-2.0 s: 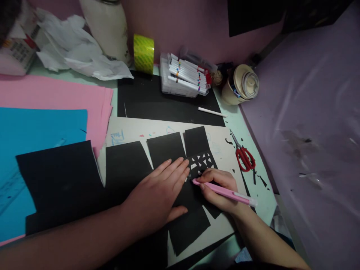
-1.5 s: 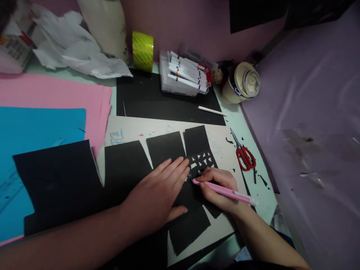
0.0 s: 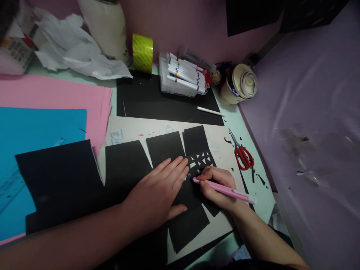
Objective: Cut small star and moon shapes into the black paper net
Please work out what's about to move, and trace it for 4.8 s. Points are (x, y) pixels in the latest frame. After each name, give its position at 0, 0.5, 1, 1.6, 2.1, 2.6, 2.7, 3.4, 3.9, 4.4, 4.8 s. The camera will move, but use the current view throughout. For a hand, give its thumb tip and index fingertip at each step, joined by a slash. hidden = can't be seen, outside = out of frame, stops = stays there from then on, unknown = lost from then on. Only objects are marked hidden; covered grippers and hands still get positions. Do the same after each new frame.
pink pen-style craft knife: (224, 190) (223, 190) (224, 190) (224, 191) (230, 185) (241, 186) (235, 188) (222, 183) (220, 182) stops
right hand: (201, 182)/(199, 185) (200, 182)/(197, 184) (200, 183)/(199, 184) (199, 183)/(198, 185) (208, 179)/(206, 182) (217, 184)/(214, 182) (213, 184)/(211, 185) (205, 183)/(201, 181) (202, 183)/(198, 180) stops

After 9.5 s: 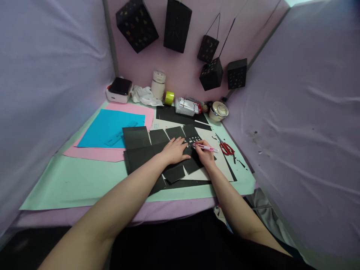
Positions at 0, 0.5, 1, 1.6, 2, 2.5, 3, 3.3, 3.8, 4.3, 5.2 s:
pink pen-style craft knife: (206, 148) (208, 139) (205, 141) (204, 141) (204, 141) (202, 138) (201, 135) (201, 135) (202, 135) (205, 141) (205, 143)
right hand: (195, 145)/(195, 145) (197, 138)/(198, 138) (199, 145)/(196, 144) (197, 145)/(194, 144) stops

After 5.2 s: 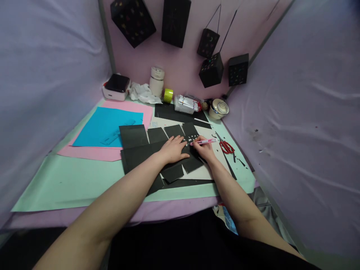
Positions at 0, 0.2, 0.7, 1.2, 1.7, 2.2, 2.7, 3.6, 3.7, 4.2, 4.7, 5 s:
pink pen-style craft knife: (204, 142) (204, 142) (203, 147) (203, 149) (203, 149) (204, 149) (204, 149) (205, 142) stops

